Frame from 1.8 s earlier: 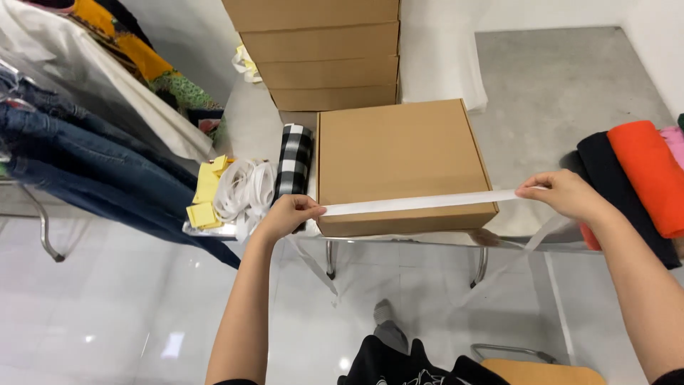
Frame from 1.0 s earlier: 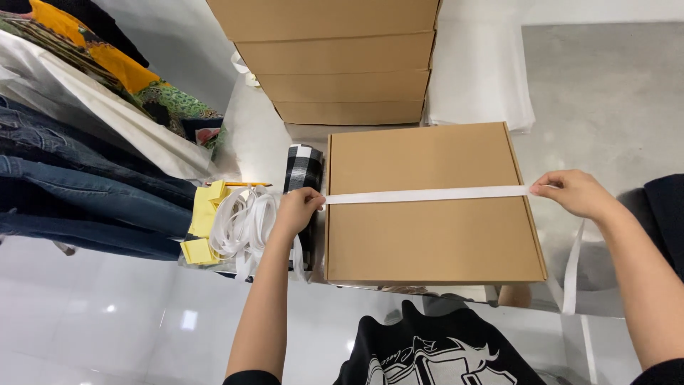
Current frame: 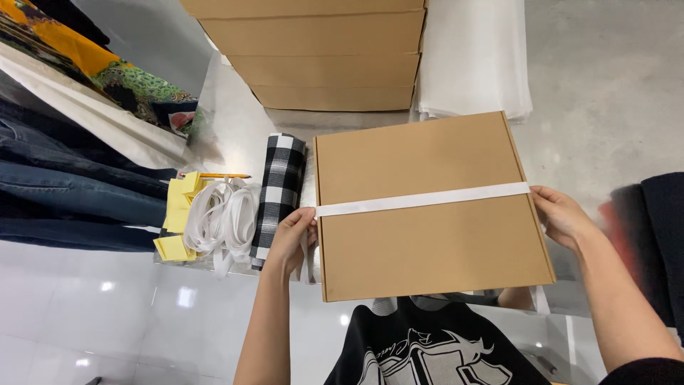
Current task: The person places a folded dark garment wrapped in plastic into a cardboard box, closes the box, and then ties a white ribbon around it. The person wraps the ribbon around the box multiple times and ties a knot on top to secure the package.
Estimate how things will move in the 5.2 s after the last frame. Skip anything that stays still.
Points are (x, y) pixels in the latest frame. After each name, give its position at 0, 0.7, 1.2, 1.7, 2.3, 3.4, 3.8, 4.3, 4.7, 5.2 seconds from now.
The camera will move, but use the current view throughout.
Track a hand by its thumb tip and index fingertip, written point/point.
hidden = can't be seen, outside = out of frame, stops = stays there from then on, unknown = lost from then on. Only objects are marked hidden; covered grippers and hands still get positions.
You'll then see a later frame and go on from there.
brown cardboard box: (425, 205) (425, 206) (424, 212) (467, 273) (488, 170) stops
white ribbon: (423, 199) (422, 197) (420, 199) (446, 217) (588, 256) (533, 268) (474, 229) (434, 223) (437, 227) (436, 231)
left hand: (313, 211)/(314, 217) (315, 209)/(322, 213) (315, 209)/(318, 212) (318, 228)/(309, 241) (328, 174)/(328, 164) (346, 200)/(352, 192) (392, 226)/(396, 216) (428, 222)/(424, 224) (443, 220)/(440, 231) (453, 225)/(449, 240)
right hand: (526, 191)/(521, 194) (527, 190)/(524, 193) (525, 195)/(518, 193) (566, 240)/(553, 230) (589, 207)/(601, 201) (556, 232)/(547, 234) (469, 227)/(461, 223) (436, 220)/(439, 227) (432, 225)/(431, 224) (423, 227)/(423, 224)

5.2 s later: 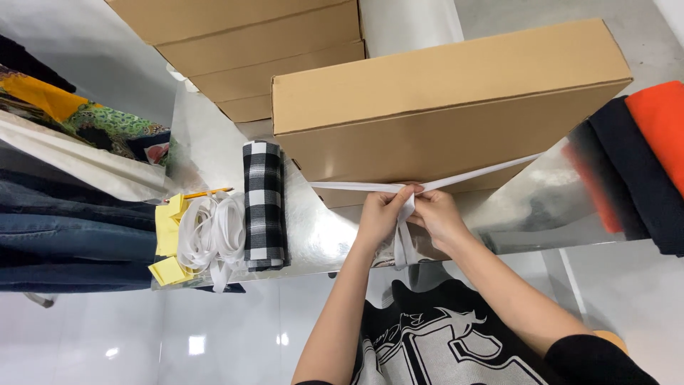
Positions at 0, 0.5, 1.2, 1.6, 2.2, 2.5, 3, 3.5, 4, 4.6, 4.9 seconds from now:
white ribbon: (410, 194) (416, 190) (419, 188) (413, 189) (413, 195) (411, 191) (415, 202) (419, 206) (419, 192) (414, 230) (426, 202)
left hand: (421, 180)/(421, 196) (419, 182)/(419, 202) (410, 185)/(421, 198) (418, 180)/(421, 194) (426, 203)/(424, 192) (420, 211)/(418, 200) (416, 199)/(414, 193) (416, 191)/(414, 193) (411, 195)/(408, 195) (417, 196)/(414, 195) (412, 200)/(410, 192)
right hand: (399, 195)/(400, 194) (416, 206)/(422, 199) (493, 231)/(499, 246) (419, 215)/(425, 198) (422, 199)/(420, 193) (423, 192)/(422, 187) (424, 208)/(424, 209) (435, 215)/(441, 220) (434, 192)/(441, 194) (437, 241)/(438, 242) (460, 209)/(459, 213)

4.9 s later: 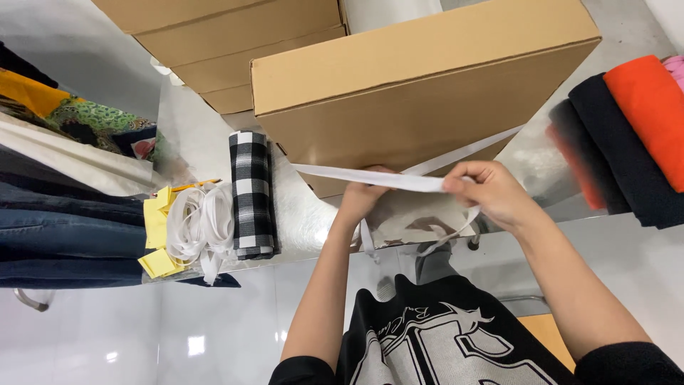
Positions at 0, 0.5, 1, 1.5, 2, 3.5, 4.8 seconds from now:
white ribbon: (411, 182) (409, 177) (405, 175) (404, 176) (410, 167) (412, 160) (426, 155)
left hand: (399, 182)/(397, 174) (400, 175)/(399, 171) (401, 175)/(400, 173) (406, 170)/(405, 167) (400, 175)/(398, 179) outside (400, 35)/(380, 53)
right hand: (445, 186)/(443, 190) (437, 181)/(436, 181) (406, 176)/(407, 189) (412, 178)/(408, 181) (420, 168)/(427, 166) (421, 166)/(424, 171) (426, 183)/(423, 186)

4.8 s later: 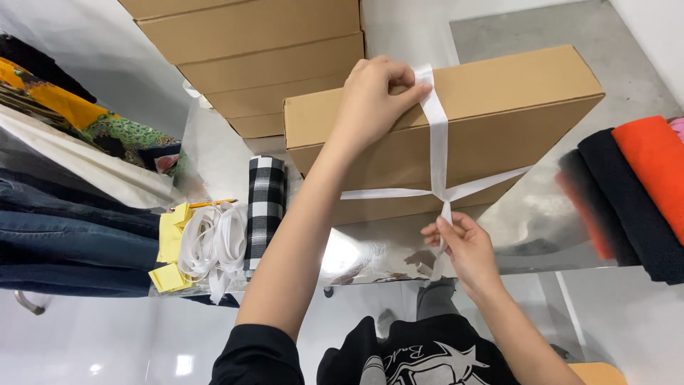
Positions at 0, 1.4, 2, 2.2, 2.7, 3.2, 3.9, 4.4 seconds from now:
brown cardboard box: (433, 134) (443, 132) (450, 135) (444, 129) (419, 172) (429, 237) (432, 198) (432, 183)
white ribbon: (442, 195) (429, 184) (427, 191) (416, 186) (363, 227) (399, 173) (415, 182) (432, 181)
left hand: (426, 86)/(407, 101) (479, 122)/(430, 80) (450, 149)/(435, 80) (426, 137)/(414, 61) (322, 216)/(349, 96) (391, 277)/(417, 202) (418, 257)/(439, 251) (440, 242)/(438, 229)
right hand: (440, 221)/(437, 224) (405, 207)/(398, 212) (413, 227)/(405, 231) (420, 224)/(412, 229) (479, 187)/(453, 162) (475, 63)/(453, 69) (469, 110)/(451, 104) (459, 240)/(441, 227)

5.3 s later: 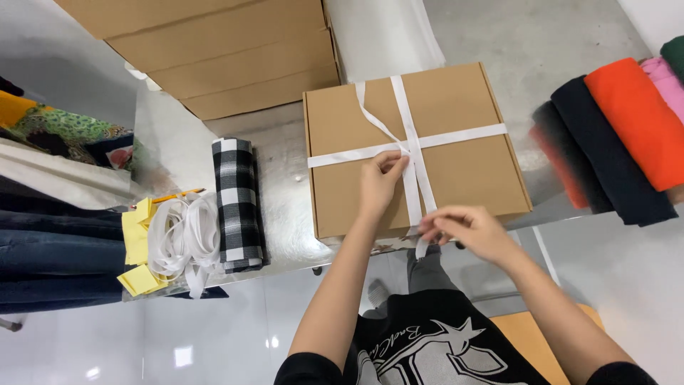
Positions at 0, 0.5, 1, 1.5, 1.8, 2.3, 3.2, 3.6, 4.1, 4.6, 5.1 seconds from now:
white ribbon: (411, 145) (402, 151) (405, 151) (406, 150) (406, 152) (407, 150) (411, 145) (407, 148) (406, 148) (407, 146) (396, 148)
left hand: (411, 159)/(408, 155) (399, 152)/(397, 148) (401, 159)/(399, 158) (400, 158)/(397, 157) (400, 158)/(397, 159) (403, 164)/(400, 165) (403, 160)/(400, 158) (399, 160)/(399, 158) (397, 163)/(393, 157) (394, 160)/(395, 152) (395, 164)/(391, 149)
right hand: (436, 222)/(421, 220) (390, 93)/(374, 100) (394, 54)/(389, 21) (399, 86)/(391, 77) (400, 82)/(393, 78) (404, 70)/(401, 73) (420, 172)/(415, 178) (417, 221)/(415, 225) (419, 225)/(416, 233) (440, 190)/(437, 193) (429, 78)/(430, 76)

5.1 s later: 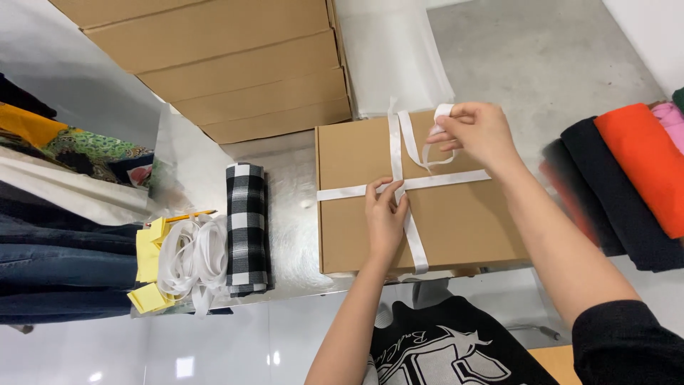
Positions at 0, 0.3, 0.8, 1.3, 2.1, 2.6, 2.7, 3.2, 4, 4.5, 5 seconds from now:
left hand: (403, 197)/(399, 183) (401, 195)/(402, 186) (410, 200)/(412, 197) (398, 200)/(407, 194) (404, 211)/(416, 210) (412, 227)/(397, 205) (411, 226)/(397, 206) (412, 226)/(398, 206) (412, 227)/(396, 214) (413, 224)/(396, 215) (395, 209)/(388, 203)
right hand: (438, 122)/(439, 119) (411, 121)/(417, 118) (415, 162)/(421, 161) (431, 207)/(428, 201) (421, 253)/(422, 255) (448, 293)/(441, 295) (453, 294)/(439, 292) (429, 299)/(424, 293) (401, 176)/(410, 173) (400, 178)/(410, 176) (399, 185)/(405, 183)

